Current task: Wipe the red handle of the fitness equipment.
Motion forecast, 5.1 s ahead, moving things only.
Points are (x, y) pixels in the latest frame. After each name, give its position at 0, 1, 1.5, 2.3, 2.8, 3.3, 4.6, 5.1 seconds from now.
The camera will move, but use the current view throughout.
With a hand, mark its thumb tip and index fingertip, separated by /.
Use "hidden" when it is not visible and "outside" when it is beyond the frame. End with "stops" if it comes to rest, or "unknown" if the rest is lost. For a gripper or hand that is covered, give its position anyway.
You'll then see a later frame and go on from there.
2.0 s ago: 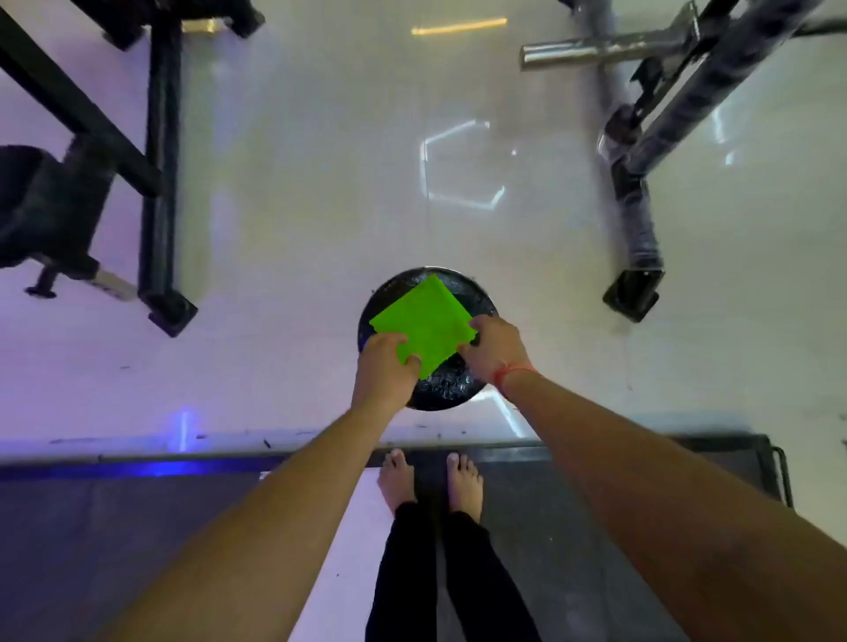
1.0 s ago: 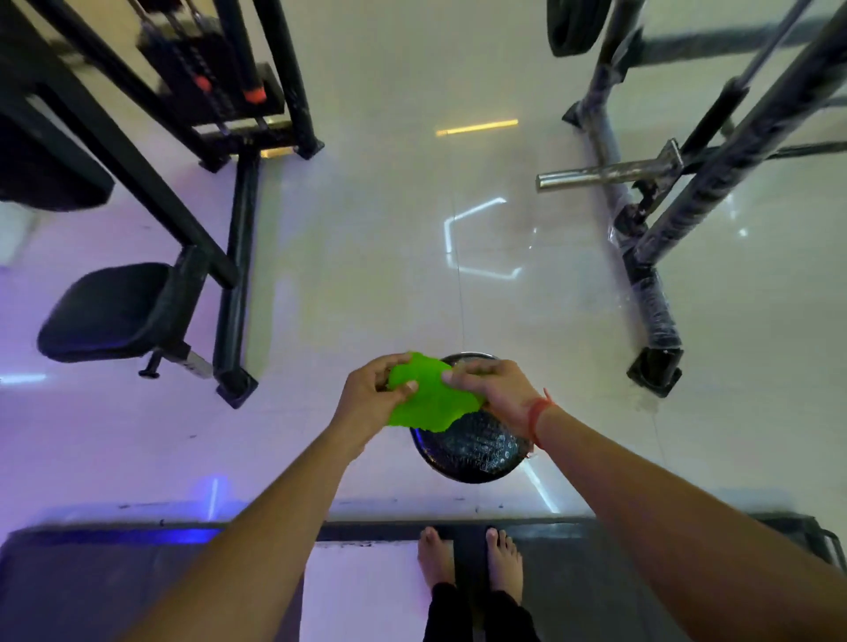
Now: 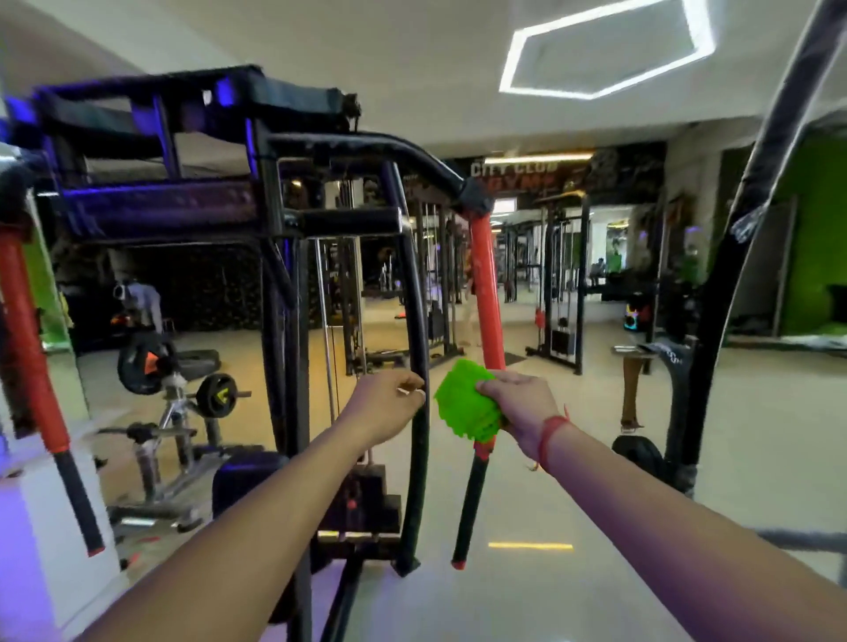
green cloth: (467, 401) (475, 189) (473, 197) (474, 222) (475, 231) (476, 243) (482, 290) (496, 299)
left hand: (423, 393)/(426, 381) (434, 193)/(455, 203) (429, 197)/(450, 199) (447, 224)/(466, 234) (446, 246)/(472, 259) (446, 258)/(474, 270) (455, 288)/(475, 300) (458, 297)/(481, 308)
right hand: (473, 392)/(473, 384) (475, 212)/(477, 184) (481, 218)/(466, 193) (489, 246)/(468, 228) (476, 264)/(463, 244) (481, 259)/(468, 243) (482, 313)/(472, 301) (491, 304)/(496, 285)

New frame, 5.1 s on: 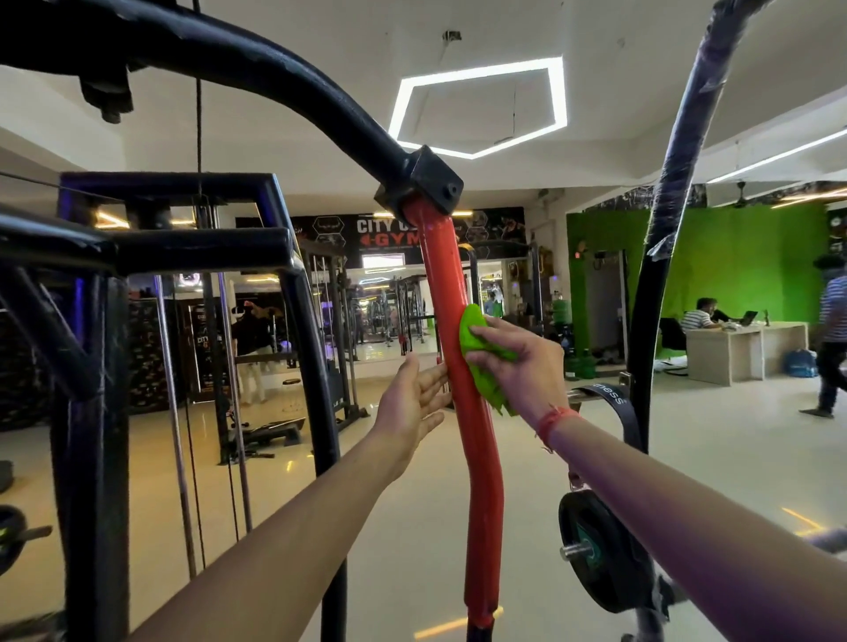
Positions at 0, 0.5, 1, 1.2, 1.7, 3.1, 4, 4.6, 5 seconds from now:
green cloth: (478, 353) (481, 424) (489, 455) (481, 423) (497, 489) (492, 569) outside outside outside
left hand: (414, 354)/(449, 370) (412, 385)/(448, 394) (421, 432)/(457, 444) (426, 439)/(457, 454) (434, 494)/(464, 516) (432, 557)/(463, 581) (416, 619)/outside (430, 633)/outside (429, 641)/outside
right hand: (471, 361)/(476, 329) (471, 434)/(477, 393) (486, 462)/(485, 420) (479, 450)/(470, 420) (500, 516)/(486, 491) (491, 594)/(479, 576) outside/(457, 639) outside outside

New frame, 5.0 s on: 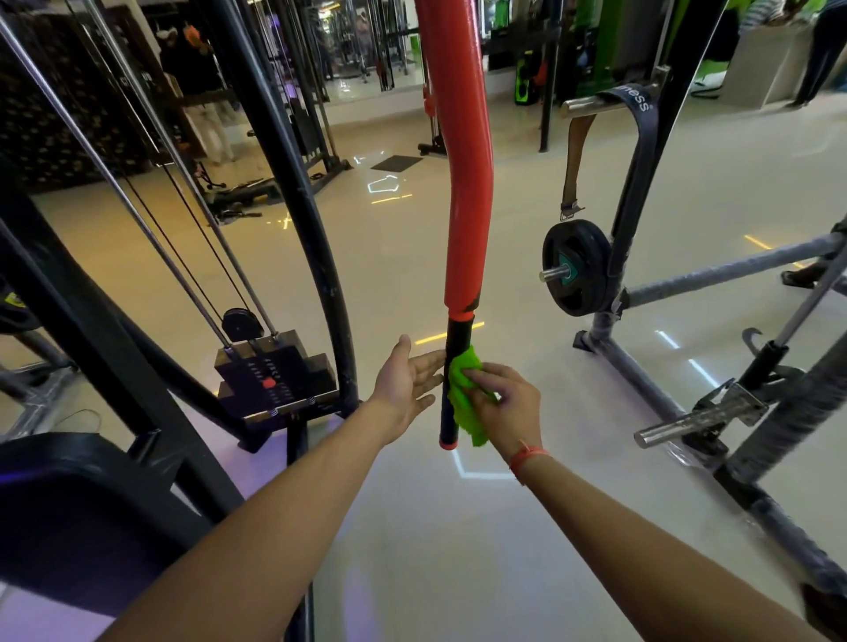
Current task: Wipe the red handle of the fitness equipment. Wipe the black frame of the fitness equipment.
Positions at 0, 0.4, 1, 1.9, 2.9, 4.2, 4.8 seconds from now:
green cloth: (467, 392) (466, 407) (461, 379) (446, 424) (458, 446) (448, 398) (343, 186)
left hand: (408, 339)/(448, 357) (404, 344)/(443, 360) (404, 358)/(435, 375) (397, 398)/(433, 409) (401, 411)/(435, 419) (406, 386)/(442, 397) (266, 202)/(281, 217)
right hand: (472, 392)/(465, 373) (467, 395)/(477, 375) (461, 373)/(472, 344) (442, 437)/(435, 409) (467, 445)/(462, 425) (463, 410)/(436, 388) (317, 149)/(307, 116)

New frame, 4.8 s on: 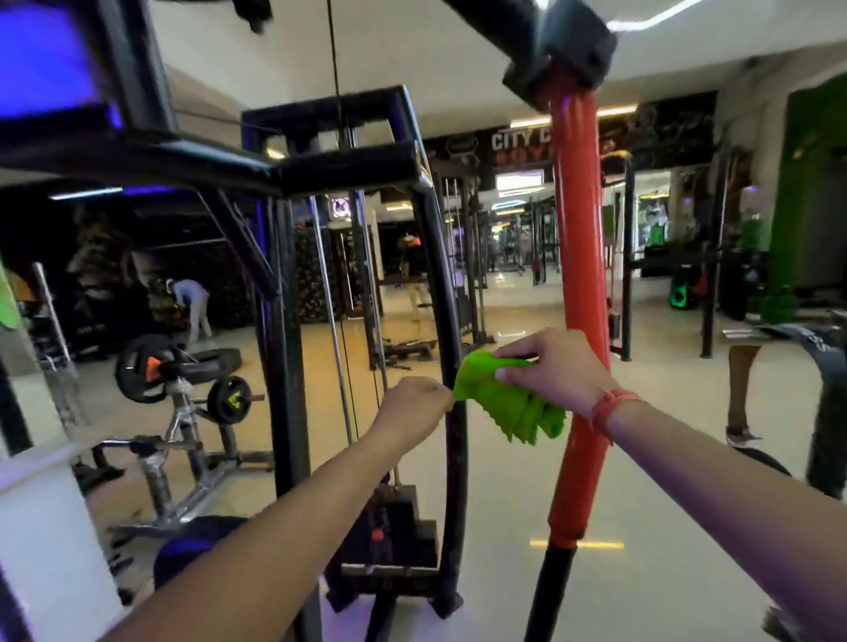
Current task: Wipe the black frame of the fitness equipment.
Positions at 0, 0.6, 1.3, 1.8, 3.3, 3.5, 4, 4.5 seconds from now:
green cloth: (506, 394) (431, 7) outside outside outside outside outside outside
left hand: (454, 395)/(459, 405) (403, 54)/(416, 53) outside outside outside outside outside outside
right hand: (495, 371)/(492, 350) (469, 16)/outside (475, 18)/outside outside outside outside outside outside

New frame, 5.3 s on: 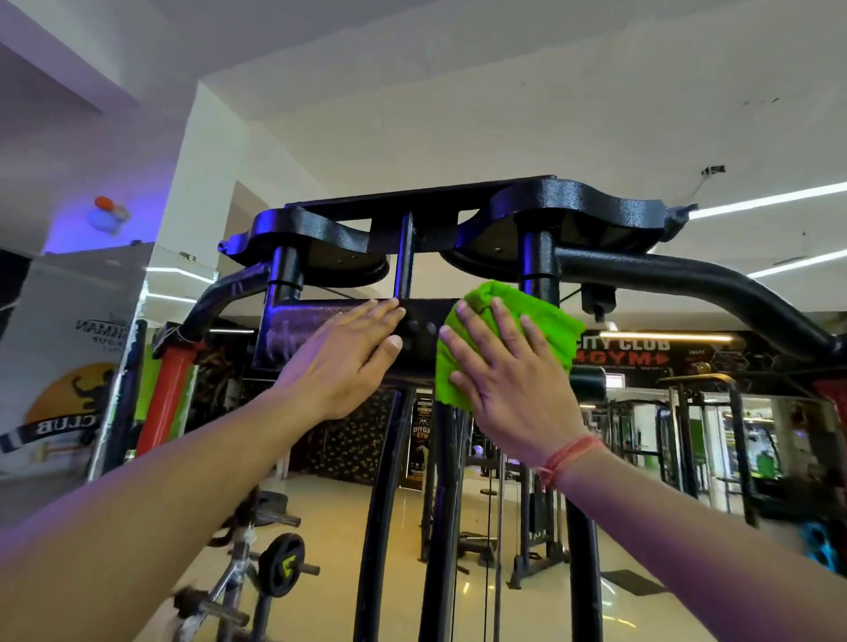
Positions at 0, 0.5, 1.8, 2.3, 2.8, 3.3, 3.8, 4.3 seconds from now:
green cloth: (508, 340) (490, 345) (375, 347) (360, 341) (318, 345) (293, 344) (299, 327) (285, 337)
left hand: (398, 336)/(403, 303) (392, 343)/(391, 307) (276, 341)/(300, 304) (255, 344)/(277, 311) (244, 368)/(257, 337) (233, 370)/(250, 355) (208, 339)/(255, 341) (223, 324)/(252, 309)
right hand: (457, 372)/(450, 328) (457, 356)/(449, 317) (335, 360)/(341, 316) (331, 356)/(330, 314) (294, 368)/(285, 332) (262, 365)/(257, 332) (271, 322)/(286, 289) (260, 344)/(274, 304)

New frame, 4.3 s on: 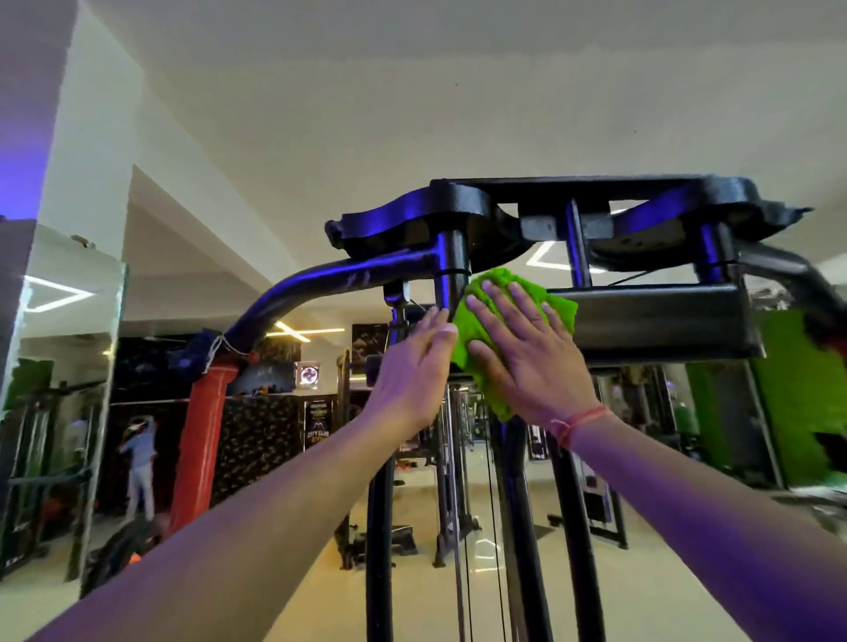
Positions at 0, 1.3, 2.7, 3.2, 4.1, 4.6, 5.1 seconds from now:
green cloth: (510, 334) (423, 273) (345, 288) (312, 291) (222, 348) (209, 418) (200, 476)
left hand: (450, 322)/(447, 304) (362, 279)/(360, 250) (263, 305)/(274, 278) (226, 348)/(236, 315) (176, 412)/(183, 379) (170, 492)/(178, 458) (147, 598)/(167, 565)
right hand: (476, 343)/(475, 297) (394, 296)/(370, 259) (325, 296)/(301, 271) (294, 296)/(271, 265) (206, 358)/(185, 341) (191, 445)/(177, 434) (170, 519)/(166, 508)

